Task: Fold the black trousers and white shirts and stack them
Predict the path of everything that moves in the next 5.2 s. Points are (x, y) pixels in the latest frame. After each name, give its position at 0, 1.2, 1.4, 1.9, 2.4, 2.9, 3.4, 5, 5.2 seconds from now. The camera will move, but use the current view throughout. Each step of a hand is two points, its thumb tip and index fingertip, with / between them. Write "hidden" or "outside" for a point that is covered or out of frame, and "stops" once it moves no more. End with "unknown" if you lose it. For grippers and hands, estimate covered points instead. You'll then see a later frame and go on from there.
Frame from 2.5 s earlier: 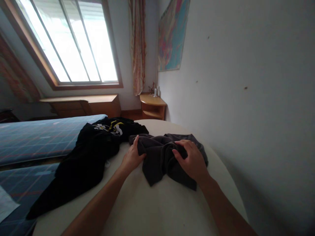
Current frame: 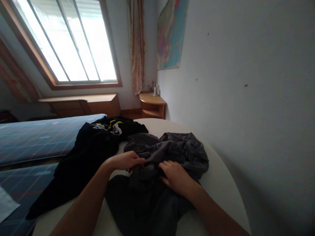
dark gray T-shirt with black lettering: (157, 174) (158, 184) (158, 185) (159, 189) (158, 185) (159, 185) (156, 179) (153, 168) (153, 169)
left hand: (147, 159)/(139, 169) (134, 154)/(128, 159) (136, 152)/(135, 148) (139, 151)/(135, 156) (140, 153)/(136, 158) (141, 153)/(138, 157) (133, 144)/(132, 143) (125, 132)/(127, 124) (124, 136)/(126, 128)
right hand: (162, 177)/(159, 170) (165, 172)/(160, 171) (167, 179)/(160, 180) (161, 178)/(156, 177) (166, 138)/(162, 138) (167, 144)/(165, 142) (173, 133)/(173, 132) (166, 135)/(168, 128) (168, 140)/(171, 130)

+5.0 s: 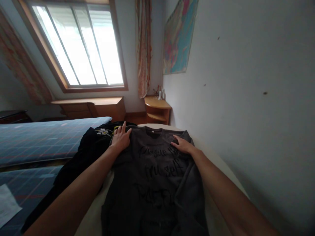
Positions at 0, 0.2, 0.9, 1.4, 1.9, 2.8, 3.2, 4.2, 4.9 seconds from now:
dark gray T-shirt with black lettering: (157, 180) (157, 181) (156, 184) (154, 179) (155, 183) (159, 175) (159, 175) (159, 171) (162, 172)
left hand: (128, 139)/(131, 130) (127, 144)/(129, 135) (119, 175)/(120, 168) (105, 160)/(110, 155) (105, 170)/(102, 167) (109, 169)/(107, 154) (109, 169)/(106, 151) (105, 159)/(100, 150) (107, 165)/(108, 164)

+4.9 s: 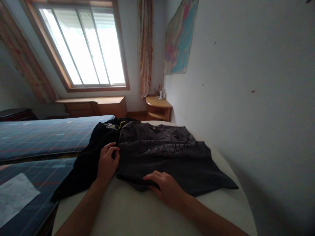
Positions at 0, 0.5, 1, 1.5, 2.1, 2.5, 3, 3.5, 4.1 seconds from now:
dark gray T-shirt with black lettering: (165, 157) (168, 155) (170, 155) (169, 155) (169, 155) (169, 155) (166, 159) (165, 166) (163, 169)
left hand: (118, 152)/(119, 151) (140, 168)/(140, 163) (142, 169)/(148, 162) (147, 170)/(150, 167) (145, 169)/(146, 167) (142, 168)/(144, 167) (119, 156)/(120, 163) (131, 174)/(131, 184) (124, 153)/(119, 145)
right hand: (151, 188)/(144, 181) (170, 163)/(166, 161) (160, 178)/(155, 163) (154, 181)/(155, 165) (165, 165)/(162, 163) (154, 188)/(153, 167) (162, 200)/(156, 200) (155, 235)/(143, 224) outside/(137, 235)

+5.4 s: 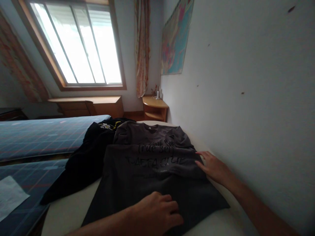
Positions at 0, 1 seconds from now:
left hand: outside/(179, 222) (203, 227)/(193, 213)
right hand: (196, 162)/(196, 157) (191, 158)/(187, 153)

